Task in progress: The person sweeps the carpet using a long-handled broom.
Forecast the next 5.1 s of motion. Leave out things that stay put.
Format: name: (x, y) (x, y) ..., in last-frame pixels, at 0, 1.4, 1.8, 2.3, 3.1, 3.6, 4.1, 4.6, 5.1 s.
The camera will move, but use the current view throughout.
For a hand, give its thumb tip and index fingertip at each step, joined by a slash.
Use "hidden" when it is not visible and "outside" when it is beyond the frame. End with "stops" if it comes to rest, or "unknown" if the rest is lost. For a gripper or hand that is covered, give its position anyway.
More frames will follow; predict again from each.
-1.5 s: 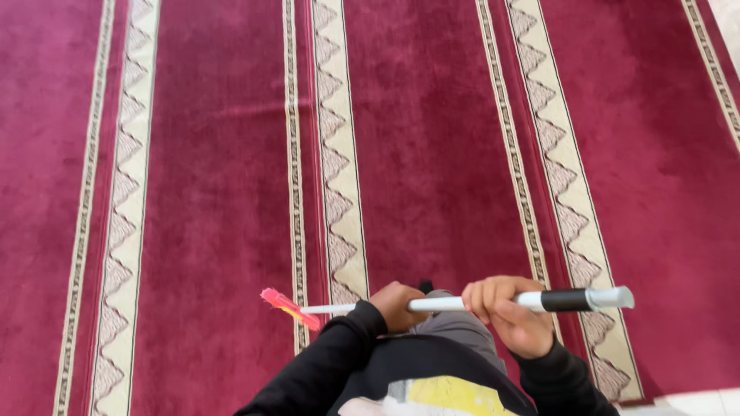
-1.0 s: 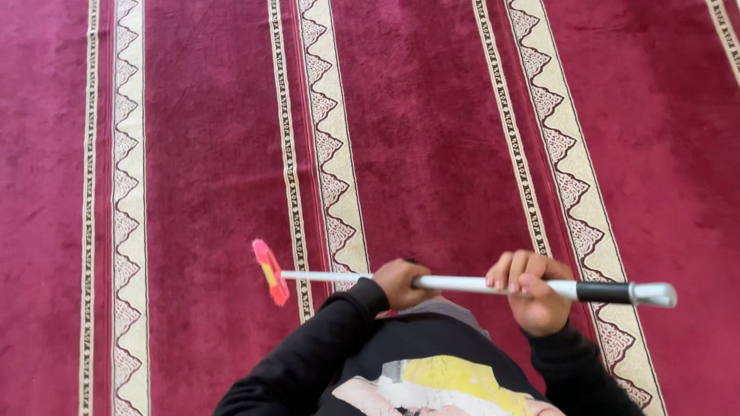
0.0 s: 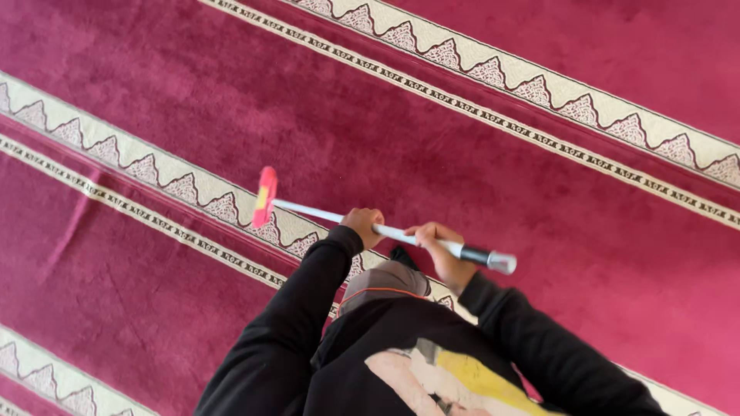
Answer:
long-handled broom with pink head: (390, 232) (332, 295) (373, 288) (341, 268) (455, 252) (573, 283) (620, 258) (600, 241) (595, 245)
left hand: (388, 231)/(379, 227) (342, 288)/(342, 287) (395, 288)/(394, 282) (342, 263)/(342, 259) (432, 245)/(431, 241) (534, 270)/(536, 268) (582, 259)/(578, 258) (570, 247)/(569, 244) (552, 239)/(550, 240)
right hand: (419, 232)/(424, 245) (333, 337)/(331, 358) (308, 319)/(310, 353) (343, 310)/(342, 327) (487, 286)/(490, 308) (659, 336)/(644, 361) (700, 273)/(688, 298) (645, 243)/(652, 273) (687, 267)/(674, 288)

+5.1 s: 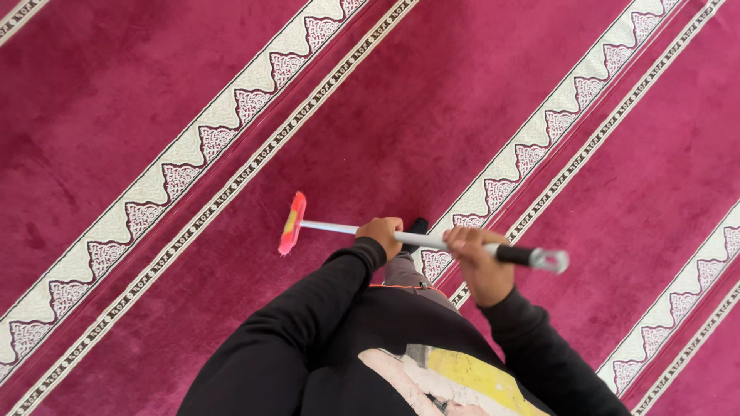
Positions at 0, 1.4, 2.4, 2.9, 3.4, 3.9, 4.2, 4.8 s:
long-handled broom with pink head: (416, 239) (408, 132) (469, 71) (520, 68) (522, 53) outside outside outside
left hand: (399, 233)/(400, 234) (388, 144)/(387, 145) (460, 91)/(456, 89) (492, 90)/(488, 89) (482, 78)/(479, 80) (550, 1)/outside (507, 33)/(507, 33) outside
right hand: (460, 243)/(474, 261) (456, 113)/(462, 130) (490, 58)/(514, 72) (570, 40)/(595, 54) (599, 8)/(606, 29) outside outside outside

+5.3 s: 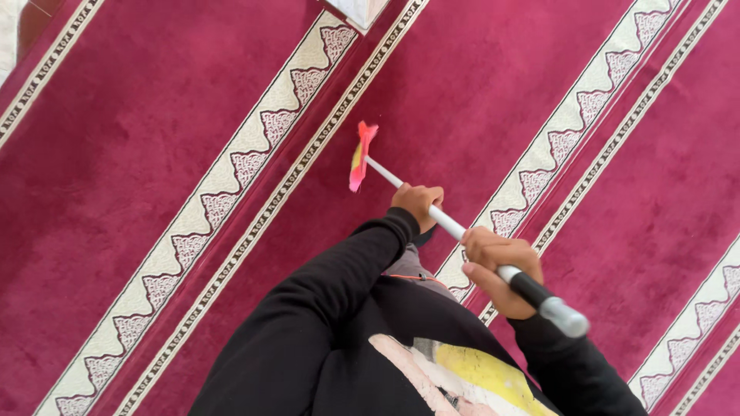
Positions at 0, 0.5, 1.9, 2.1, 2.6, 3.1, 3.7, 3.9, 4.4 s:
long-handled broom with pink head: (449, 224) (430, 185) (463, 81) (504, 36) (522, 49) outside outside outside outside
left hand: (440, 206)/(435, 206) (397, 186)/(399, 190) (441, 107)/(438, 104) (489, 59)/(486, 60) (487, 85)/(487, 82) (582, 18)/(579, 20) outside (595, 9)/(595, 7) outside
right hand: (465, 266)/(495, 277) (486, 179)/(477, 192) (503, 45)/(528, 57) (537, 4)/(574, 5) outside outside outside outside outside

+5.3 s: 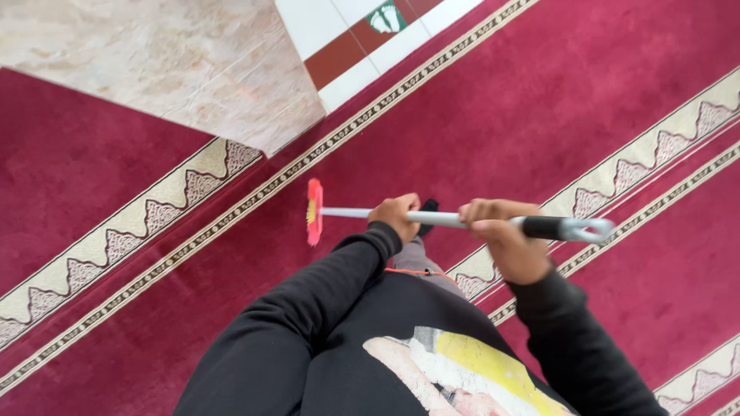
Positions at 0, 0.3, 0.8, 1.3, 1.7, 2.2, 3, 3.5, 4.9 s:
long-handled broom with pink head: (437, 218) (486, 148) (535, 160) (599, 7) outside outside outside (583, 4) outside
left hand: (416, 214)/(413, 213) (470, 126)/(466, 129) (499, 159)/(499, 161) (542, 25)/(539, 27) outside outside outside (579, 31)/(549, 28) (368, 387)/(386, 378)
right hand: (480, 224)/(492, 240) (521, 194)/(551, 192) (611, 146)/(635, 158) outside outside outside outside (588, 26)/(595, 24) outside

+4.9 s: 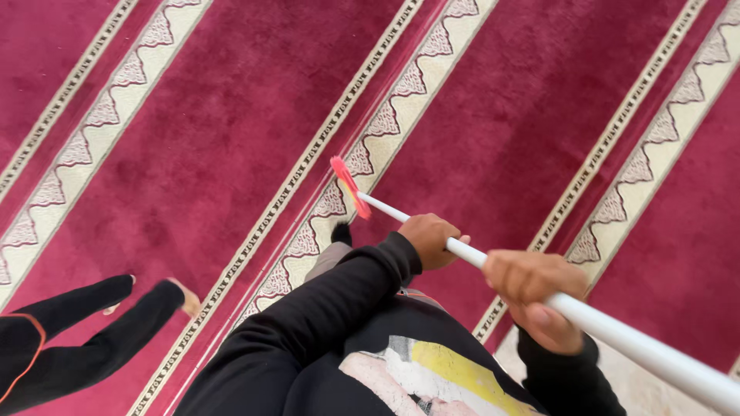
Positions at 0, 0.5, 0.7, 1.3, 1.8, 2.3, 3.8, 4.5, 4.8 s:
long-handled broom with pink head: (473, 255) (406, 109) (367, 70) (303, 102) (270, 58) outside outside outside outside
left hand: (466, 243)/(447, 249) (390, 122)/(383, 114) (358, 91)/(364, 91) (314, 121)/(316, 122) (280, 71)/(279, 70) (257, 32)/(259, 35) (247, 4)/outside (241, 30)/(237, 16) (250, 52)/(245, 33)
right hand: (537, 315)/(537, 315) (459, 112)/(456, 136) (395, 66)/(387, 79) (260, 75)/(261, 97) (239, 65)/(239, 65) outside outside outside outside

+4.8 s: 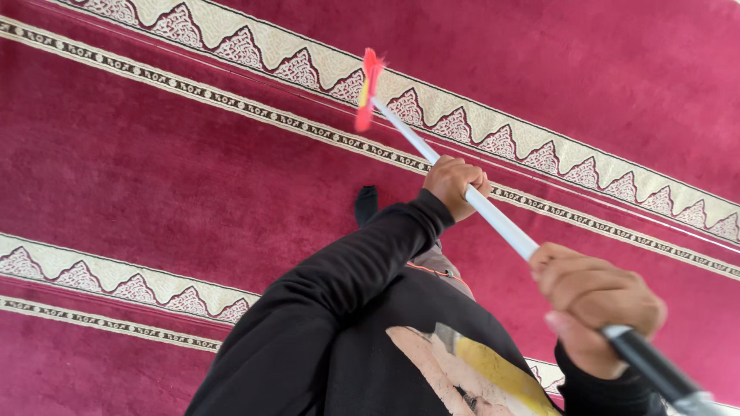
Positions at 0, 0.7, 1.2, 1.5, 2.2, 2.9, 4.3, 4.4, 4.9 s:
long-handled broom with pink head: (497, 220) (515, 220) (506, 165) (643, 138) (736, 93) outside outside outside outside
left hand: (486, 180)/(467, 192) (479, 199)/(471, 199) (478, 154)/(472, 152) (575, 126)/(564, 131) (655, 83)/(642, 89) outside outside outside outside
right hand: (542, 320)/(580, 330) (609, 283)/(615, 302) (565, 215)/(586, 228) outside outside outside outside outside outside

